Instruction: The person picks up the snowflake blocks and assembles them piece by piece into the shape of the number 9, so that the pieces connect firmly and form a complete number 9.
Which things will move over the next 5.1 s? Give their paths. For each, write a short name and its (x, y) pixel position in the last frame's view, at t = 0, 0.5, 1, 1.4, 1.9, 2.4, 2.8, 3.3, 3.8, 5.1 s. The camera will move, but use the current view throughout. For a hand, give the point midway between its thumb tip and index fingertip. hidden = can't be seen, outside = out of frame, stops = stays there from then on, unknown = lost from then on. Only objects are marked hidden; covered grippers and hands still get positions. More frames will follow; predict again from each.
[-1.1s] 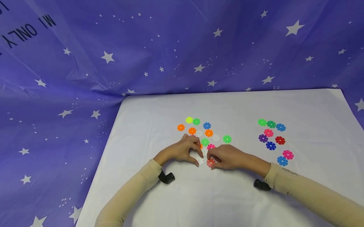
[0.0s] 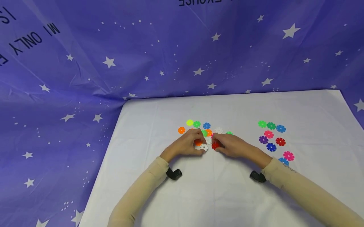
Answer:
white snowflake block: (204, 147) (207, 131) (206, 128) (206, 127) (208, 129) (207, 130) (202, 125) (201, 126) (201, 127) hidden
red snowflake block: (216, 144) (216, 130) (215, 128) (215, 128) (215, 127) (214, 129) (207, 125) (207, 124) (209, 127) (210, 128)
green snowflake block: (230, 134) (230, 134) (230, 134) (230, 134) (230, 134) (230, 134) (230, 134) (225, 130) (226, 130) (218, 123)
left hand: (204, 149) (207, 132) (205, 128) (206, 128) (208, 128) (210, 129) (204, 122) (204, 125) (207, 127) (208, 126)
right hand: (214, 148) (216, 132) (214, 130) (215, 129) (215, 129) (213, 130) (224, 125) (228, 135) (227, 135) (218, 127)

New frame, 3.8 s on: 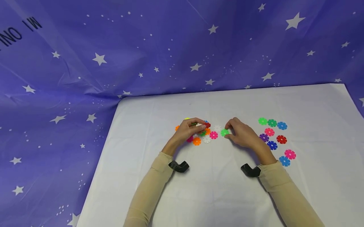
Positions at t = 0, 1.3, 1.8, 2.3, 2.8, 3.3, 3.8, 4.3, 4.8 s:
red snowflake block: (207, 125) (208, 126) (207, 126) (207, 127) (207, 128) (207, 127) (202, 126) (201, 129) (199, 128)
green snowflake block: (225, 132) (216, 127) (215, 127) (214, 128) (213, 129) (214, 128) (208, 126) (207, 128) (205, 126)
right hand: (226, 134) (216, 125) (215, 126) (214, 126) (213, 128) (213, 126) (214, 137) (215, 140) (215, 130)

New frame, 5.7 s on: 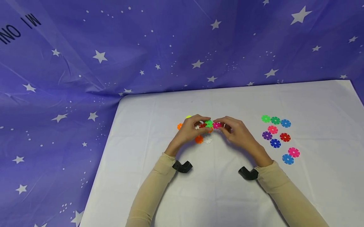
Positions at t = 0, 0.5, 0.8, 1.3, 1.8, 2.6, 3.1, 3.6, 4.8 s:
green snowflake block: (209, 124) (210, 125) (209, 126) (206, 124) (206, 126) (205, 126) (206, 126) (207, 127) (194, 127)
pink snowflake block: (217, 125) (216, 127) (217, 125) (213, 123) (212, 124) (212, 125) (212, 125) (213, 125) (198, 124)
white snowflake block: hidden hidden hidden (220, 129) (221, 131) (222, 123) (221, 124) (220, 125) (204, 121)
left hand: (210, 125) (211, 128) (211, 128) (210, 125) (209, 127) (210, 127) (211, 127) (212, 128) (200, 124)
right hand: (216, 126) (216, 128) (216, 127) (222, 125) (220, 131) (220, 124) (219, 124) (218, 125) (208, 130)

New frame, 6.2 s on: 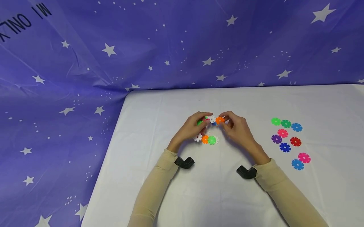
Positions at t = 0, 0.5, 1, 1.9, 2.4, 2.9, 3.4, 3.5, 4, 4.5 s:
white snowflake block: (198, 137) (200, 141) (196, 140) (201, 144) (198, 146) (199, 149) (200, 149) (201, 148) (201, 149) (197, 147)
red snowflake block: hidden (200, 135) (199, 136) (198, 138) (197, 140) (198, 142) (200, 143) (200, 143) (199, 143) (195, 142)
pink snowflake block: (206, 121) (207, 122) (205, 123) (200, 125) (198, 125) (199, 127) hidden hidden hidden hidden
white snowflake block: (212, 119) (212, 120) (211, 121) (201, 120) (202, 123) (204, 125) (207, 126) (208, 126) (203, 126) (197, 125)
orange snowflake block: (220, 120) (220, 120) (218, 123) (206, 118) (207, 121) (210, 123) (213, 124) (212, 123) (206, 122) (201, 122)
green snowflake block: (212, 140) (212, 140) (212, 140) (211, 139) (218, 125) (219, 122) (220, 122) (220, 122) (214, 120) (208, 119)
left hand: (210, 118) (212, 122) (211, 122) (205, 121) (206, 124) (209, 128) (210, 128) (211, 128) (207, 122) (204, 122)
right hand: (220, 121) (218, 121) (217, 123) (212, 140) (217, 127) (219, 122) (218, 123) (218, 123) (216, 125) (214, 141)

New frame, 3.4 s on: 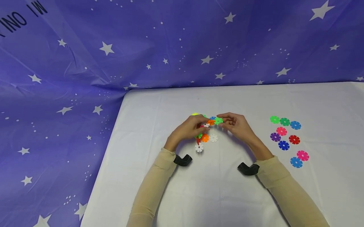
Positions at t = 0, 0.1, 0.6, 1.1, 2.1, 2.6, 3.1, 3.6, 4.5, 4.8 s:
white snowflake block: (199, 148) (200, 147) (200, 147) (196, 146) (197, 151) (196, 151) (200, 152) (198, 152) (201, 155) (208, 150)
red snowflake block: (198, 141) (199, 141) (197, 142) (194, 140) (194, 145) (194, 145) (197, 146) (195, 146) (198, 149) (203, 147)
green snowflake block: (200, 136) (200, 136) (197, 137) (192, 137) (192, 140) (192, 141) (194, 141) (194, 141) (196, 143) (198, 143)
white snowflake block: (206, 125) (207, 125) (201, 125) (196, 124) hidden hidden hidden hidden hidden hidden
orange snowflake block: (212, 122) (211, 122) (205, 121) (200, 121) (203, 125) (202, 125) (203, 126) (203, 126) (205, 126) (198, 124)
green snowflake block: (218, 120) (218, 121) (212, 118) (205, 118) (208, 124) (208, 124) (210, 124) (209, 124) (210, 124) (204, 121)
white snowflake block: (213, 137) (213, 137) (213, 137) (213, 137) (216, 126) (216, 125) (216, 125) (216, 125) (216, 124) (210, 121)
left hand: (209, 127) (210, 127) (206, 121) (202, 120) (207, 125) (208, 125) (209, 125) (210, 125) (211, 126) (207, 123)
right hand: (217, 121) (217, 122) (215, 124) (213, 139) (218, 125) (216, 125) (216, 125) (216, 125) (215, 126) (218, 121)

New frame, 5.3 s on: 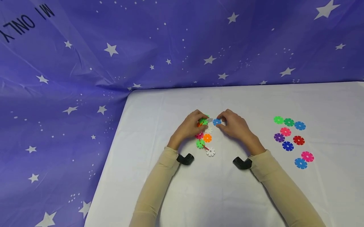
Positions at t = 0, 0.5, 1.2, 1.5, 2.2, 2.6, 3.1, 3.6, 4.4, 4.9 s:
white snowflake block: hidden hidden hidden hidden (199, 135) (194, 135) (192, 135) (192, 136) stops
green snowflake block: (204, 122) (204, 122) (205, 122) (205, 122) (202, 121) (195, 119) (195, 120) (195, 122) (197, 124) (198, 124)
white snowflake block: (210, 120) (211, 121) (210, 121) (211, 122) (209, 121) (204, 119) (198, 118) (199, 120) (202, 122) hidden
blue snowflake block: (217, 122) (220, 119) (217, 120) (218, 120) (215, 119) (205, 116) (204, 116) (205, 119) (207, 122) (208, 122)
white snowflake block: (209, 130) (209, 130) (209, 130) (209, 130) (209, 130) (209, 130) (209, 130) (211, 130) (216, 123) (215, 124)
left hand: (207, 123) (207, 123) (209, 123) (211, 122) (209, 121) (204, 115) (203, 117) (204, 120) (208, 122) (208, 122)
right hand: (217, 123) (220, 119) (218, 120) (217, 120) (214, 120) (211, 132) (211, 132) (211, 130) (216, 122) (215, 124)

